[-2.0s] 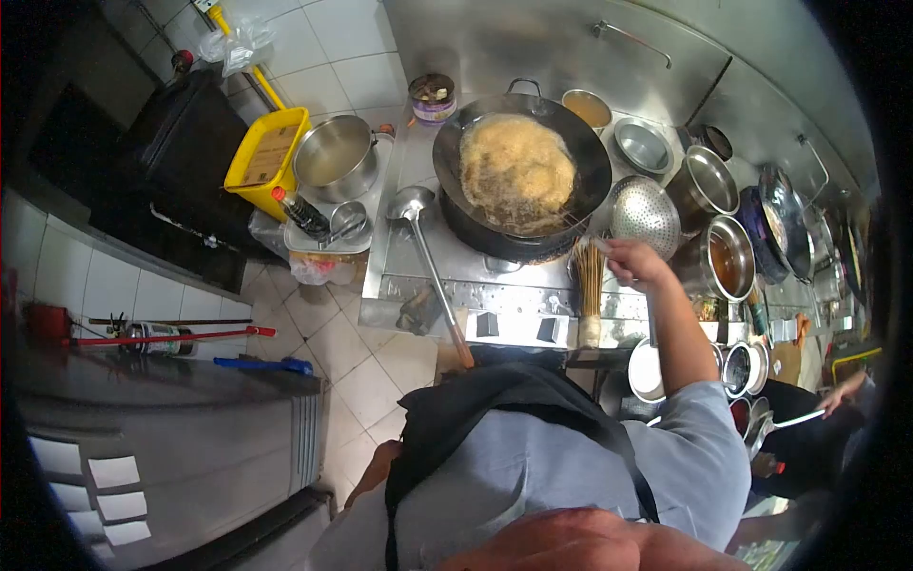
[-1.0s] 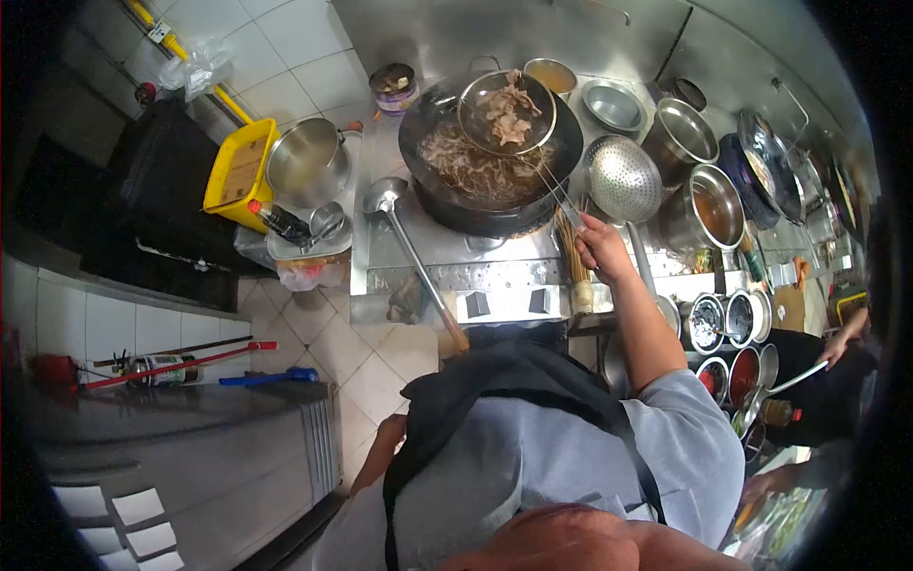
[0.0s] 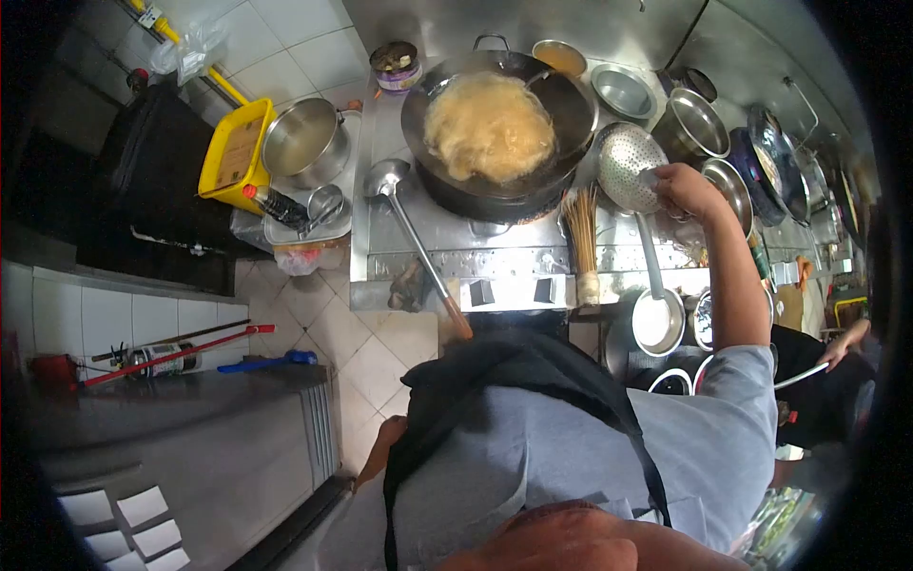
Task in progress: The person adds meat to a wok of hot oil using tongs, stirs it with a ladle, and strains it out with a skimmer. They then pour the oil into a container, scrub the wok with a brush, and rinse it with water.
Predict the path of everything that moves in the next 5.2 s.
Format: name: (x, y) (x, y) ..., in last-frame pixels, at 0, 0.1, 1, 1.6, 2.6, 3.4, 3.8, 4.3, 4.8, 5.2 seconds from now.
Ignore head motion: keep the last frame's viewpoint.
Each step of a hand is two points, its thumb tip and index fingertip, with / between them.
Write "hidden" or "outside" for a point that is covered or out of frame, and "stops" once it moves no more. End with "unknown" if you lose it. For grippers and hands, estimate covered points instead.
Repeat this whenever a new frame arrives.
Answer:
wire mesh skimmer: (565, 117) (559, 131) (511, 100) (574, 100) (683, 130) (706, 118) (711, 134) stops
left hand: (409, 418)/(409, 417) (412, 416)/(411, 415) (410, 417)/(411, 414) (410, 389)/(409, 387) (408, 380)/(407, 381) (409, 404)/(406, 404) (393, 377)/(394, 381) (372, 404)/(372, 405) (372, 394)/(368, 391) (522, 319)/(521, 314)
right hand: (657, 190)/(648, 183) (646, 195)/(636, 190) (593, 213)/(582, 200) (647, 238)/(639, 223) (688, 288)/(696, 270) (695, 188)/(692, 187) (689, 265)/(674, 271) (592, 294)/(588, 294) (591, 297)/(584, 295) (585, 301)/(580, 298)

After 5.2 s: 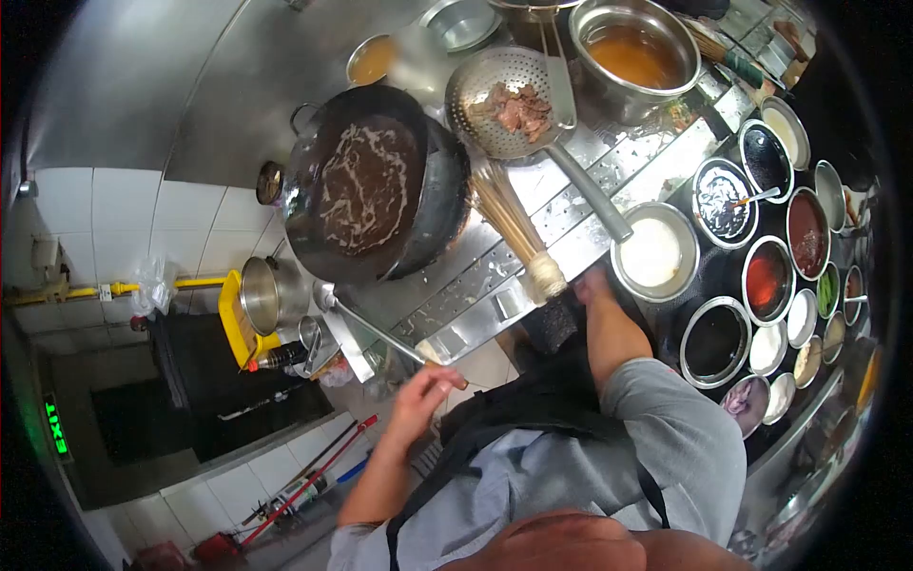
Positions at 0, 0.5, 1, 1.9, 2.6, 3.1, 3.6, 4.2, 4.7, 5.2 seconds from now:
wire mesh skimmer: (545, 21) outside outside stops
dark grey cloth: (395, 367) hidden hidden (395, 392) (444, 404) (442, 422) (439, 434) (459, 417) (478, 401) (457, 451)
left hand: (449, 385)/(454, 374) (551, 91)/(578, 105) (615, 289)/(621, 269) (388, 404)/(395, 396) (391, 414)/(409, 401) (423, 437)/(437, 396) (390, 438)/(408, 396) (514, 499)/(474, 426) (468, 366)/(468, 341) (456, 422)/(486, 379)
right hand: (586, 255)/(579, 255) (558, 324)/(553, 320) (601, 340)/(604, 332) (410, 414)/(421, 396) (426, 369)/(446, 354) (459, 394)/(457, 362) (468, 454)/(474, 422) (492, 471)/(482, 449) (505, 520)/(494, 503) (465, 448)/(441, 426)

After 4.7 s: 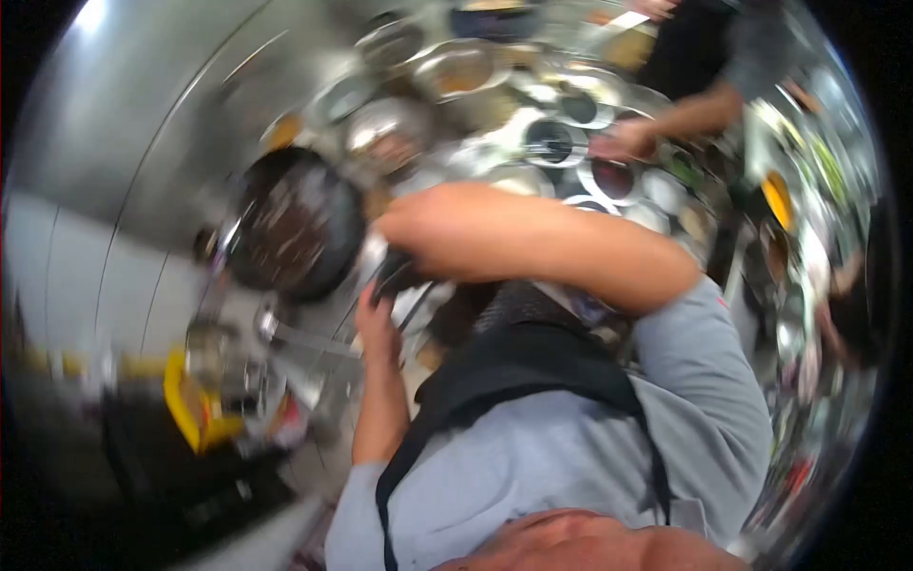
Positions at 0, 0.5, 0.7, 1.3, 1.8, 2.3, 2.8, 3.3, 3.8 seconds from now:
steel ladle with wooden handle: (322, 341) (322, 341) (322, 341) (301, 345) (300, 202) (390, 122) (259, 153) (233, 162) (227, 149)
dark grey cloth: (394, 273) (394, 343) (391, 350) (343, 435) (313, 352) (310, 267) (322, 266) (320, 269) (315, 271)
left hand: (388, 294)/(383, 276) (384, 299)/(398, 269) (381, 360)/(371, 332) (328, 446)/(333, 423) (294, 359)/(303, 341) (288, 277)/(297, 259) (303, 267)/(309, 255) (303, 266)/(311, 256) (295, 272)/(303, 265)
right hand: (426, 263)/(409, 246) (397, 315)/(372, 293) (391, 335)/(401, 312) (354, 354)/(357, 344) (355, 269)/(360, 241) (445, 178)/(443, 164) (289, 169)/(288, 161) (262, 154)/(265, 149) (253, 142)/(263, 137)

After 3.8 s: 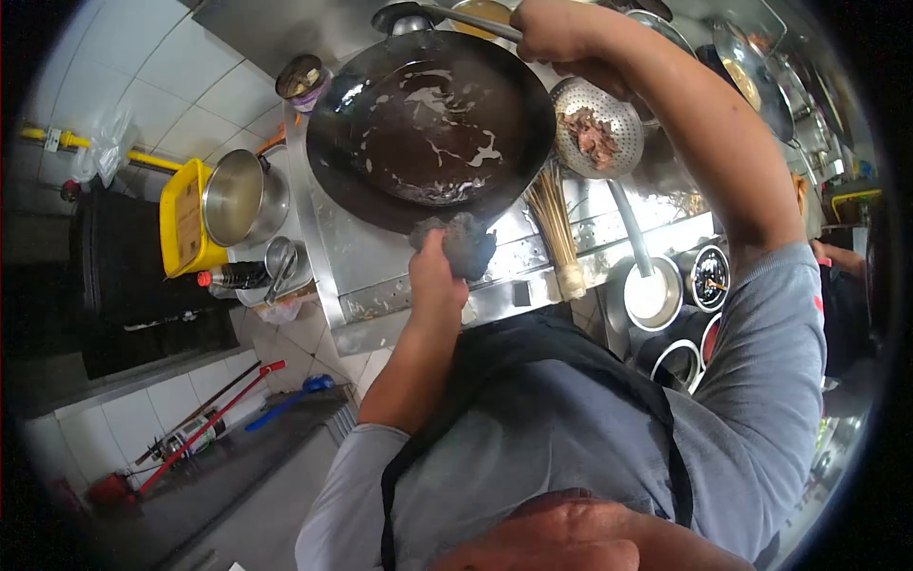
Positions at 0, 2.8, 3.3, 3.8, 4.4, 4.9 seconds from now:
steel ladle with wooden handle: (476, 23) hidden hidden hidden (513, 73) (637, 135)
dark grey cloth: (461, 244) hidden hidden hidden (443, 283) (437, 227)

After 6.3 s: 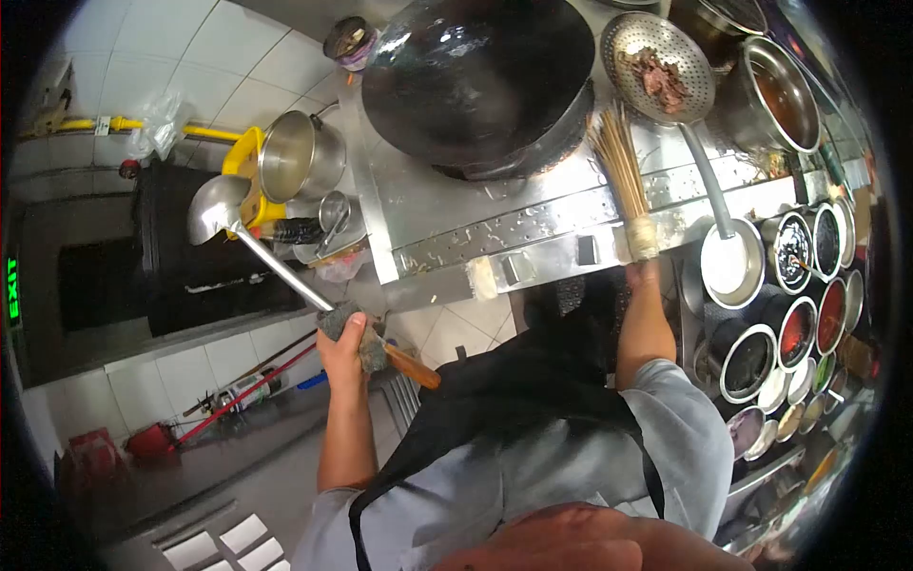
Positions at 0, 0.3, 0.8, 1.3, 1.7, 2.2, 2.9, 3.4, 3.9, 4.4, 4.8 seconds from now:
steel ladle with wooden handle: (295, 280) (291, 271) (379, 135) outside (650, 2) outside (642, 116) (554, 133) (427, 217) (401, 214) (401, 214)
dark grey cloth: (357, 335) (356, 333) (469, 245) (475, 264) (475, 309) (479, 227) (474, 174) (469, 193) (427, 290) (424, 267) (484, 170)
bamboo wok brush: (625, 183) (625, 183) (625, 183) (625, 183) (625, 183) (625, 183) (625, 183) (625, 183) (625, 183) (635, 177) (510, 57)
left hand: (358, 315)/(352, 311) (361, 314)/(353, 310) (492, 211)/(455, 193) (466, 247)/(476, 238) (467, 304)/(485, 294) (452, 224)/(473, 208) (470, 157)/(479, 155) (458, 184)/(487, 193) (422, 291)/(426, 277) (421, 263)/(425, 254) (463, 168)/(494, 165)
right hand: (648, 235)/(639, 230) (646, 230)/(642, 226) (551, 322)/(552, 252) (709, 28)/(711, 15) (660, 24)/(664, 30) outside (741, 239)/(702, 206) (637, 287)/(634, 217) (478, 290)/(469, 252) (631, 237)/(656, 206) (569, 104)/(542, 41)

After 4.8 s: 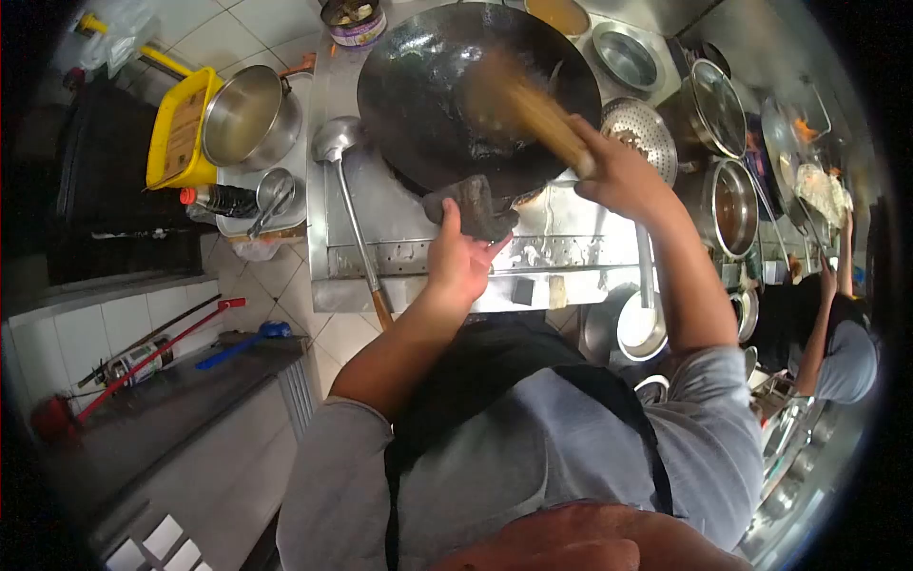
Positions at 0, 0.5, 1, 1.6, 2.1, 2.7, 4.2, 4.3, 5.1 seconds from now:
bamboo wok brush: (535, 114) (464, 126) (463, 137) (534, 135) (556, 154) (481, 71) (473, 65) (453, 90) (500, 53)
left hand: (454, 201)/(479, 205) (461, 189)/(473, 193) (458, 193)/(469, 195) (449, 190)/(461, 191) (450, 190)/(462, 192) stops
right hand: (581, 188)/(579, 121) (501, 151)/(507, 140) (513, 157)/(499, 138) (589, 161)/(591, 148) (624, 156)/(607, 137) (509, 106)/(515, 104) (503, 109)/(508, 104) (489, 122)/(492, 117) (527, 91)/(530, 84)

